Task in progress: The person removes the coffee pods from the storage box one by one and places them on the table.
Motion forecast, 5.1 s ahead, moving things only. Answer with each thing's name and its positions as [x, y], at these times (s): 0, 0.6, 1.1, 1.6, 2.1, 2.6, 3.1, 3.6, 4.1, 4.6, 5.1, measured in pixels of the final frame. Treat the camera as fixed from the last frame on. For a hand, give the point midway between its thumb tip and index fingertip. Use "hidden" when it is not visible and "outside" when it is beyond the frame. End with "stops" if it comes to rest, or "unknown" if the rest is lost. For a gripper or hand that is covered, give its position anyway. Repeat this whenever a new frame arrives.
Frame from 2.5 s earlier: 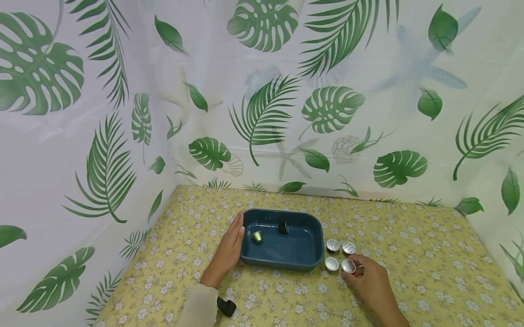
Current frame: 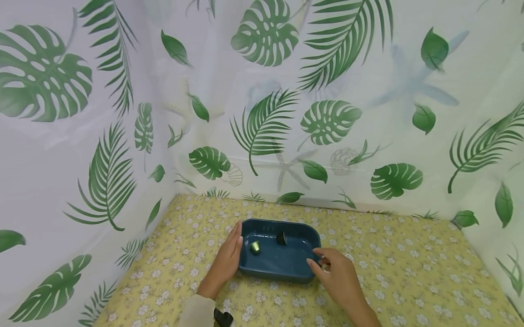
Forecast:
right hand: [313, 250] [299, 244] [289, 240] [281, 238] [274, 239] [267, 239] [264, 238] [261, 238] [260, 238] [259, 244] [259, 244]

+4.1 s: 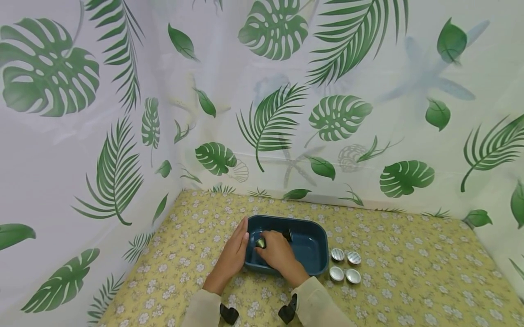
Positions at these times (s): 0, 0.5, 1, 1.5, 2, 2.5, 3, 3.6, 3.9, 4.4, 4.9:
green coffee pod with silver lid: [260, 243] [260, 246] [259, 247] [261, 247] [264, 247] [268, 245] [275, 247] [285, 249] [291, 251] [299, 252] [308, 251]
right hand: [266, 235] [265, 240] [265, 241] [266, 238] [269, 238] [273, 237] [279, 238] [289, 241] [294, 243] [302, 245] [310, 244]

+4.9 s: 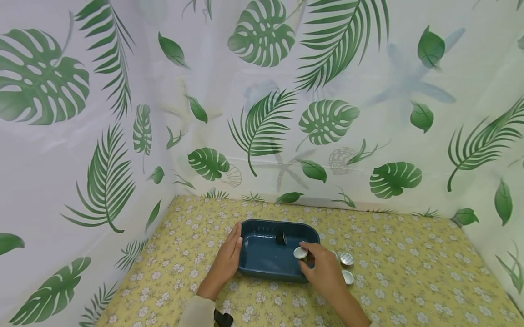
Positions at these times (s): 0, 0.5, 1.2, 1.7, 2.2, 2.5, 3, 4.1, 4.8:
green coffee pod with silver lid: [301, 253] [310, 255] [323, 258] [335, 259] [343, 259] [349, 257] [356, 255] [364, 253] [365, 256]
right hand: [303, 246] [310, 247] [323, 250] [335, 250] [342, 249] [346, 248] [353, 246] [359, 244] [359, 248]

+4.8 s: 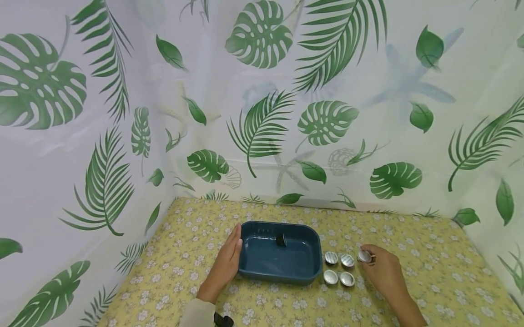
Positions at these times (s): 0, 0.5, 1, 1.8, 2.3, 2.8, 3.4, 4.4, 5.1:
right hand: [360, 249] [361, 252] [362, 254] [360, 255] [358, 254] [361, 252] [360, 248] [328, 241] [313, 239]

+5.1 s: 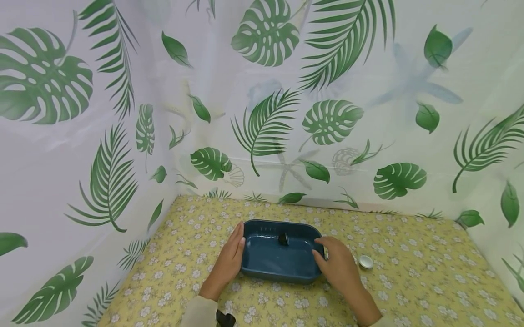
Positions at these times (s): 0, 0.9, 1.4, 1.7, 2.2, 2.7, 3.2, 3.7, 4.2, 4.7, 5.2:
right hand: [316, 239] [300, 236] [294, 235] [291, 233] [289, 233] [288, 231] [286, 234] [286, 236] [285, 236] [280, 239] [278, 236]

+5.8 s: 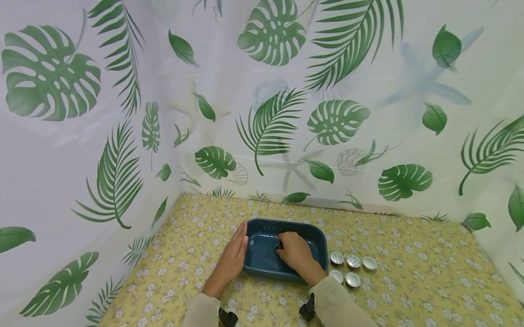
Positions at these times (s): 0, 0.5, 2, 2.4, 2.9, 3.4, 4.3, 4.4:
black coffee pod with silver lid: [279, 245] [281, 249] [293, 248] [298, 250] [307, 252] [317, 255] [336, 262] [339, 263]
right hand: [283, 240] [285, 240] [295, 241] [300, 243] [310, 245] [319, 248] [337, 253] [341, 254]

